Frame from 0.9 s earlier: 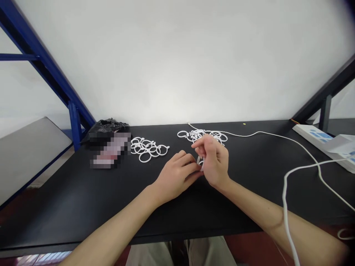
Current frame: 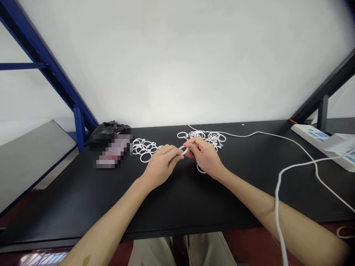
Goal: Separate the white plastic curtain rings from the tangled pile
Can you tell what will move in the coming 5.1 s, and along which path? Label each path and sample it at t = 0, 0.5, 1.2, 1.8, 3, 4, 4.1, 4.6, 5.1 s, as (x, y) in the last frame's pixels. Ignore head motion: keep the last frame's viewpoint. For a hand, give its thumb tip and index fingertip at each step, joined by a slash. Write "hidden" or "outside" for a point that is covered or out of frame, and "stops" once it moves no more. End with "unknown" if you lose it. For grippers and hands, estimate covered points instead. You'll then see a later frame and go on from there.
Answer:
white plastic curtain ring: (184, 150) (166, 149) (163, 148) hidden hidden hidden hidden hidden hidden
white plastic curtain ring: (202, 168) hidden hidden (179, 145) (174, 150) (165, 151) (165, 151) hidden hidden
left hand: (181, 155)/(183, 156) (169, 152)/(168, 153) (190, 162)/(192, 163) (176, 146)/(176, 148) (178, 154)/(177, 156) (188, 162)/(192, 164) (188, 162)/(192, 163) (178, 150)/(179, 151) (183, 153)/(185, 158)
right hand: (187, 141)/(185, 147) (185, 157)/(190, 158) (190, 143)/(181, 145) (186, 141)/(178, 147) (186, 150)/(188, 147) (184, 149)/(180, 145) (185, 149)/(180, 143) (184, 143)/(180, 151) (185, 142)/(184, 154)

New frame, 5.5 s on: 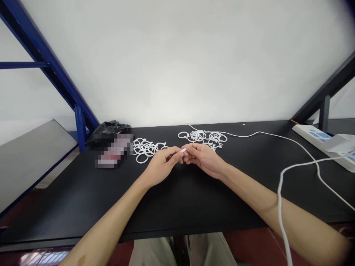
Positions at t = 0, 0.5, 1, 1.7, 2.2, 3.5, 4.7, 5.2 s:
white plastic curtain ring: (183, 151) (183, 151) (166, 148) hidden hidden hidden hidden hidden
white plastic curtain ring: hidden hidden (185, 137) (184, 140) (181, 137) (183, 153) (165, 145) hidden
left hand: (183, 152)/(186, 160) (184, 155)/(185, 158) (167, 150)/(167, 151) (165, 150)/(165, 152) (167, 151)/(166, 153) (182, 158)/(183, 160) (169, 150)/(170, 150) (166, 149)/(166, 150)
right hand: (185, 145)/(184, 153) (186, 145)/(184, 147) (187, 149)/(185, 145) (186, 149)/(183, 144) (188, 150)/(179, 143) (185, 145)/(183, 150) (190, 149)/(191, 143) (198, 143)/(193, 143)

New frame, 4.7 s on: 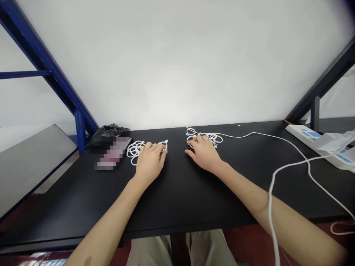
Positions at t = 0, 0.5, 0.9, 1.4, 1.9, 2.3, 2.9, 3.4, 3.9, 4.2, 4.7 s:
white plastic curtain ring: hidden (192, 143) (176, 146) (174, 149) (177, 155) (179, 154) (180, 154) (163, 149) hidden hidden hidden
white plastic curtain ring: hidden hidden hidden hidden hidden hidden hidden hidden (192, 149) (189, 151) (179, 157)
left hand: (166, 151)/(167, 151) (163, 150)/(163, 152) (173, 150)/(175, 149) (174, 151)/(176, 154) (177, 155)/(176, 159) (181, 160)/(180, 164) (179, 158)/(177, 163) (166, 154)/(163, 158) (164, 154)/(163, 156) (166, 154)/(166, 153) (183, 163)/(182, 154)
right hand: (187, 150)/(187, 144) (194, 144)/(189, 144) (180, 154)/(176, 156) (178, 157)/(174, 159) (176, 153)/(175, 154) (180, 147)/(179, 151) (180, 147)/(179, 151) (193, 149)/(190, 147) (191, 152)/(186, 150) (188, 149)/(184, 150) (178, 152)/(175, 152)

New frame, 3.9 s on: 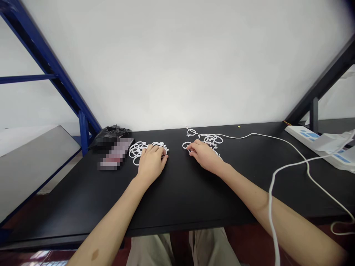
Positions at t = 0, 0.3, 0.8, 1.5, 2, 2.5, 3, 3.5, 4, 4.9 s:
white plastic curtain ring: (192, 149) (190, 152) (180, 157) (176, 156) (178, 158) (167, 154) (164, 154) hidden hidden hidden
white plastic curtain ring: (187, 146) (187, 146) (187, 146) (187, 146) (187, 146) (187, 146) (187, 146) (177, 147) (173, 154) (172, 159)
left hand: (165, 155)/(165, 157) (167, 155)/(168, 153) (184, 163)/(183, 155) (180, 160)/(177, 150) (182, 163)/(181, 154) (170, 157)/(168, 149) (166, 155)/(164, 148) (173, 154)/(170, 140) (177, 158)/(177, 148) (181, 162)/(180, 156)
right hand: (191, 152)/(187, 150) (189, 150)/(185, 150) (180, 152)/(177, 152) (180, 151)/(178, 151) (180, 152)/(178, 157) (188, 151)/(188, 147) (189, 149)/(191, 149) (183, 152)/(182, 152) (181, 156)/(175, 153) (181, 152)/(178, 156)

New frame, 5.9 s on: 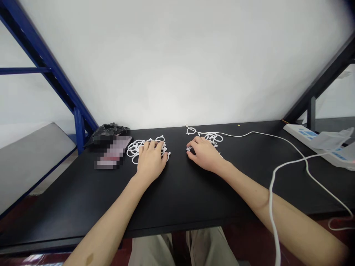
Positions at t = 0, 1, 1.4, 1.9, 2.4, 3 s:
white plastic curtain ring: (191, 149) (178, 155) (177, 155) (180, 157) (167, 149) (168, 148)
left hand: (166, 151)/(165, 142) (181, 159)/(182, 148) (181, 160)/(181, 151) (184, 161)/(182, 154) (171, 152)/(170, 142) (167, 151)/(167, 145)
right hand: (189, 150)/(188, 147) (182, 151)/(177, 147) (182, 151)/(178, 151) (183, 150)/(181, 155) (185, 144)/(186, 135) (193, 142)/(186, 133)

